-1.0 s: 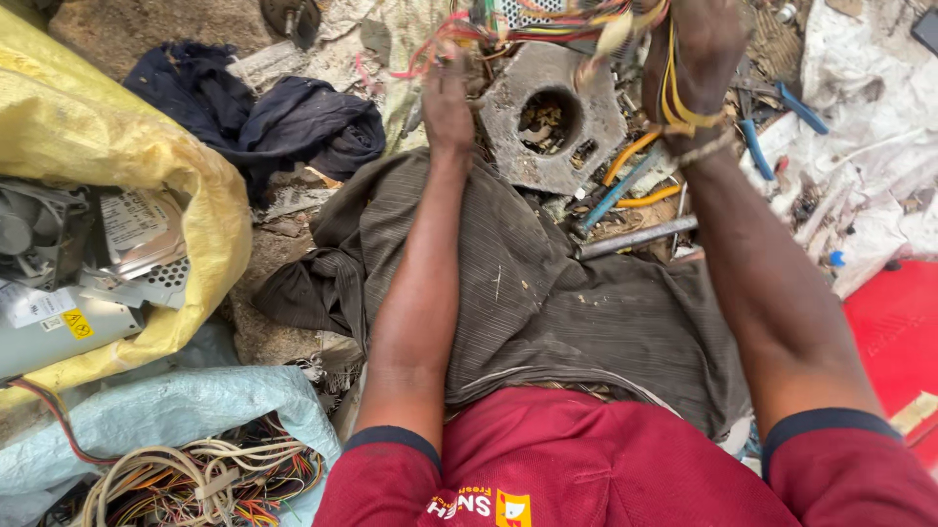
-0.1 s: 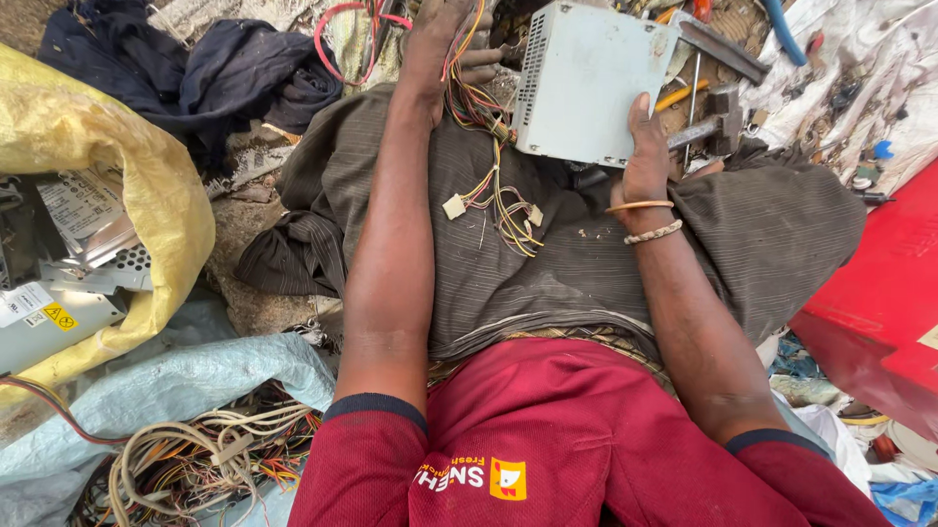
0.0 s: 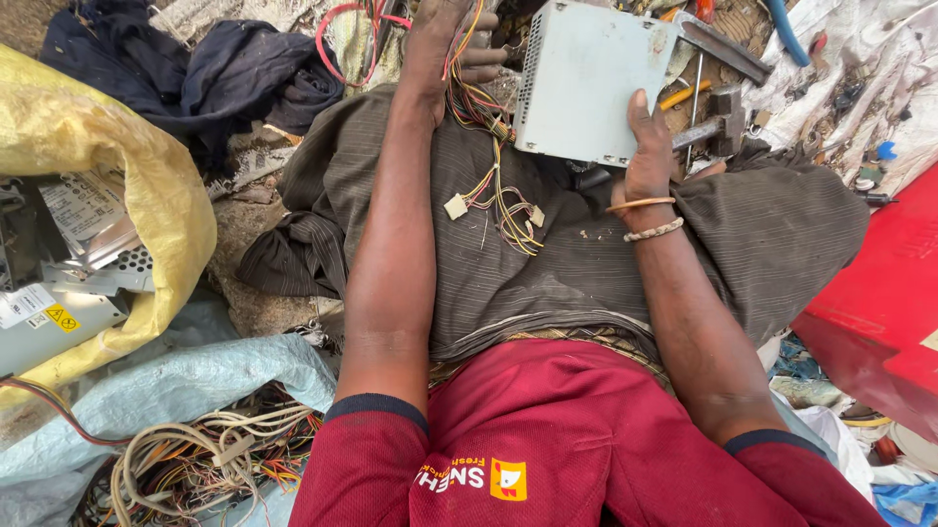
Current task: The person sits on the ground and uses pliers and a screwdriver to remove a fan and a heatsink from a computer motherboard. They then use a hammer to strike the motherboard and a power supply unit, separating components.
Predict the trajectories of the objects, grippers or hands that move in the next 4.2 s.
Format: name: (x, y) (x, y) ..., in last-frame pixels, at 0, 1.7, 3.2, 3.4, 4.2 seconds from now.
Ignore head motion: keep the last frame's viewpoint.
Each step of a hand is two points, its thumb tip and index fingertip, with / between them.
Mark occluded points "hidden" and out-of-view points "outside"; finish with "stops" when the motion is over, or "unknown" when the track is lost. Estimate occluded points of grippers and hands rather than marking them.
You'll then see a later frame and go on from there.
grey power supply unit with coloured wires: (592, 83) outside hidden hidden (535, 31)
metal-handled hammer: (698, 132) (698, 132) (681, 142) (710, 162) (856, 52)

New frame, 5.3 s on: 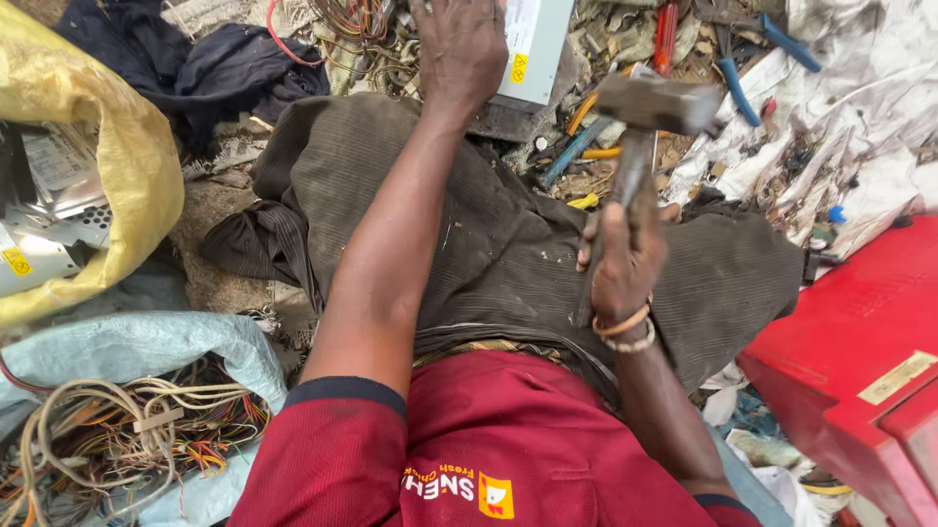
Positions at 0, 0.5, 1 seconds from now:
metal-handled hammer: (635, 161) (636, 141) (604, 197)
right hand: (617, 208)/(644, 163) (599, 191)/(643, 147) (589, 225)/(613, 190)

